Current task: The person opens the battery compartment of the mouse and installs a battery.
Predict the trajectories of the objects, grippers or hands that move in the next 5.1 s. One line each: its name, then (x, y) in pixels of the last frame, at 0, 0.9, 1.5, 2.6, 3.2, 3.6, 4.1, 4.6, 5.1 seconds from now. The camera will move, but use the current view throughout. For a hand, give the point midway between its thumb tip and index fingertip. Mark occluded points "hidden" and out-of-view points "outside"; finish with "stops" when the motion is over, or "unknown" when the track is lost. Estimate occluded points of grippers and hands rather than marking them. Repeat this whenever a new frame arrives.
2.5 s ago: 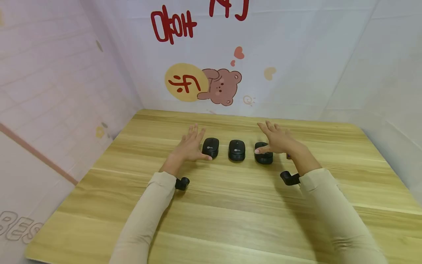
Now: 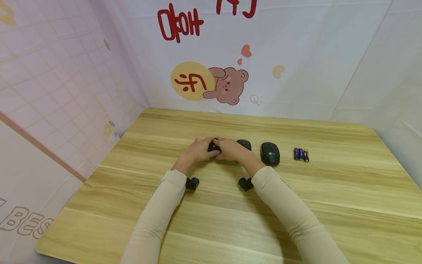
black wireless mouse: (214, 147) (215, 144) (217, 138) (227, 145) (232, 147) (235, 149) (235, 152) stops
black battery cover: hidden hidden hidden (228, 136) (235, 137) (239, 140) stops
left hand: (218, 144) (213, 144) (215, 138) (226, 137) (231, 138) (235, 142) stops
right hand: (213, 149) (215, 143) (218, 133) (230, 131) (236, 133) (240, 137) (240, 140) (239, 145) (239, 145)

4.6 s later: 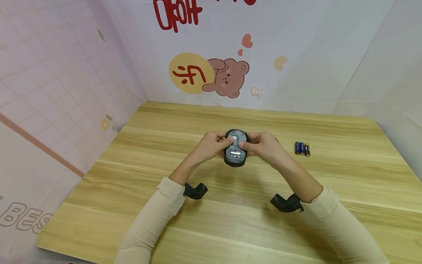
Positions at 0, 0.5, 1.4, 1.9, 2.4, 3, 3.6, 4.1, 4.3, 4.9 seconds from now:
black battery cover: (239, 136) (238, 136) (238, 133) (239, 132) (240, 131) (241, 128) (243, 124) (241, 125) stops

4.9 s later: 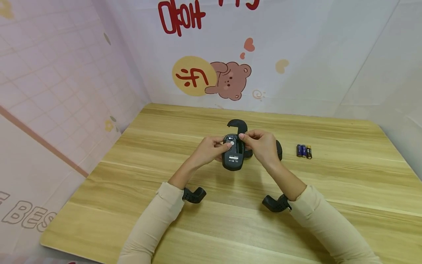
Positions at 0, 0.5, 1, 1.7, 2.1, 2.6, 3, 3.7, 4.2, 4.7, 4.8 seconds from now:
black wireless mouse: (233, 152) (222, 148) (212, 138) (209, 133) (211, 134) (212, 135) (213, 136) (219, 137) (221, 138) stops
black battery cover: (240, 126) (241, 120) (224, 129) (222, 143) hidden hidden hidden hidden hidden hidden hidden
left hand: (233, 143) (220, 138) (208, 129) (204, 126) (206, 126) (207, 127) (209, 128) (215, 128) (217, 129) stops
right hand: (242, 136) (242, 128) (225, 137) (220, 149) (223, 148) (222, 149) (220, 149) (253, 141) (301, 137) (301, 147) (300, 148)

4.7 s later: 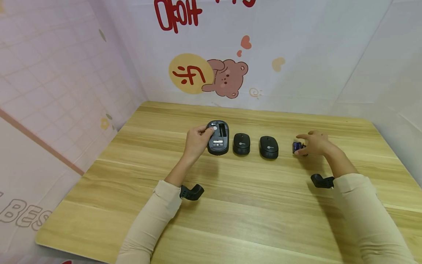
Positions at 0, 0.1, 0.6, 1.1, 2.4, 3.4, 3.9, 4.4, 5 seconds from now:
black wireless mouse: (218, 138) (218, 138) (219, 138) (222, 140) (225, 144) (230, 146) stops
blue AA battery: (295, 147) (295, 147) (295, 146) (287, 138) (263, 132) (253, 131) (246, 132) (241, 136) (239, 140)
left hand: (214, 129) (214, 128) (216, 129) (218, 131) (222, 133) (226, 135) (230, 136) stops
right hand: (297, 144) (296, 146) (294, 148) (286, 139) (261, 132) (254, 124) (247, 124) (242, 127) (239, 133)

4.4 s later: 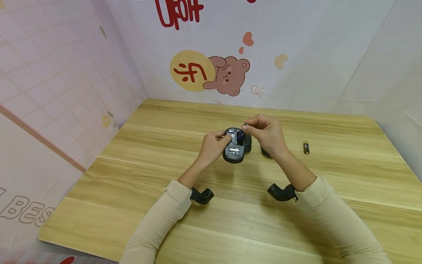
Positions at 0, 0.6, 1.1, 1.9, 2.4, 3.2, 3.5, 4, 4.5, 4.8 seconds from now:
black wireless mouse: (234, 145) (234, 145) (233, 145) (232, 145) (232, 145) (233, 144) (232, 144) (232, 145) (232, 143) (225, 136)
blue AA battery: (242, 134) (240, 138) (238, 137) (238, 137) (237, 137) (237, 136) (237, 137) (237, 138) (238, 137) (231, 130)
left hand: (232, 134) (232, 134) (231, 133) (230, 134) (230, 134) (231, 133) (231, 134) (231, 134) (230, 132) (222, 125)
right hand: (244, 125) (241, 131) (240, 132) (239, 131) (239, 132) (240, 132) (239, 132) (240, 134) (241, 132) (246, 128)

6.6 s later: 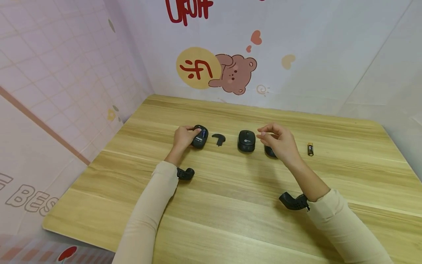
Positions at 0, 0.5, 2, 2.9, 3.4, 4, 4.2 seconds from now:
left hand: (197, 128) (195, 131) (229, 127) (245, 142) (244, 142) stops
right hand: (262, 133) (264, 134) (250, 141) (250, 143) (250, 142) stops

